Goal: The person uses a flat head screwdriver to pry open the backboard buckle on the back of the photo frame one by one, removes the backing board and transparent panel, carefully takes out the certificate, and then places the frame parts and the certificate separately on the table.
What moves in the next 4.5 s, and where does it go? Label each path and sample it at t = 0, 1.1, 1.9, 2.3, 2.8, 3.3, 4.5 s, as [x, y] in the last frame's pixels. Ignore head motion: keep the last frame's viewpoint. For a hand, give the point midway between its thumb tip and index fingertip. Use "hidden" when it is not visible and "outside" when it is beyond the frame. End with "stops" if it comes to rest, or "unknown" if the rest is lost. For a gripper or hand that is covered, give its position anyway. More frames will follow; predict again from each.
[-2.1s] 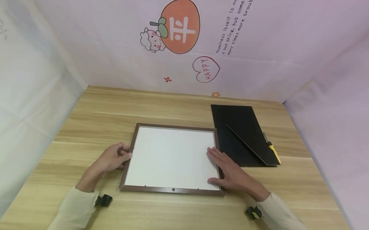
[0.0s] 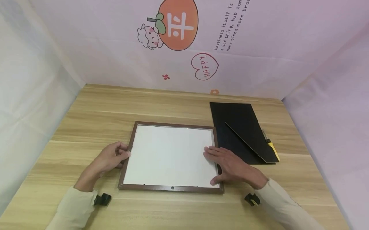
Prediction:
pink-bordered paper certificate: [172, 155] [172, 155] [173, 155] [173, 155] [173, 153] [172, 150] [173, 140]
right hand: [211, 168] [200, 175] [193, 174] [194, 177] [198, 178] [198, 169] [212, 136]

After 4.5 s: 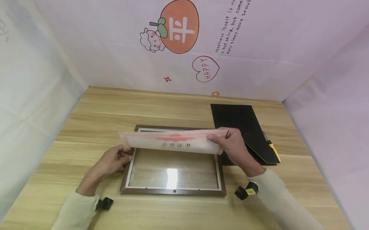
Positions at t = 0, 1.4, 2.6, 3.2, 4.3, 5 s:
pink-bordered paper certificate: [175, 141] [179, 102] [171, 110] [172, 111] stops
right hand: [212, 137] [203, 81] [202, 103] [205, 110] [208, 113] [208, 115]

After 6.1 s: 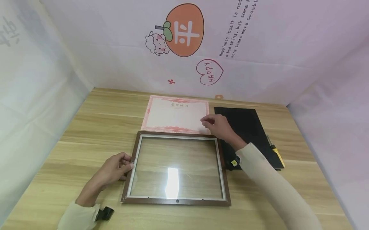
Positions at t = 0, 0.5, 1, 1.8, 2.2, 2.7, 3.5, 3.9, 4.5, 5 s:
left hand: [136, 164] [136, 164] [136, 164] [138, 156] [159, 172] [162, 178] [165, 180] [166, 179] [167, 179] [170, 184]
right hand: [206, 122] [216, 132] [220, 137] stops

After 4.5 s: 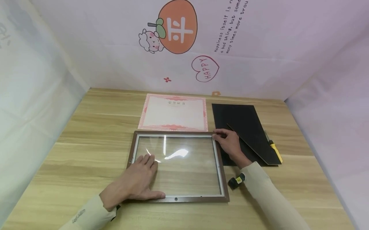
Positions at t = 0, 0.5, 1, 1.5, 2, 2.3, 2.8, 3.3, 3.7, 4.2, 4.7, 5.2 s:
transparent plastic panel: [175, 164] [175, 162] [175, 157] [175, 146] [176, 135] [175, 130] [158, 119] [119, 115] [94, 128] [92, 140] [95, 143] [96, 144]
left hand: [165, 178] [167, 183] [165, 172] [162, 152] [164, 138] [162, 132] [130, 114] [86, 107] [65, 120] [73, 131] [79, 136] [75, 138]

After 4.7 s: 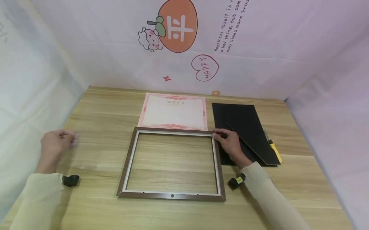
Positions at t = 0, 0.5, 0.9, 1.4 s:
left hand: [78, 135] [74, 137] [76, 140] [76, 142]

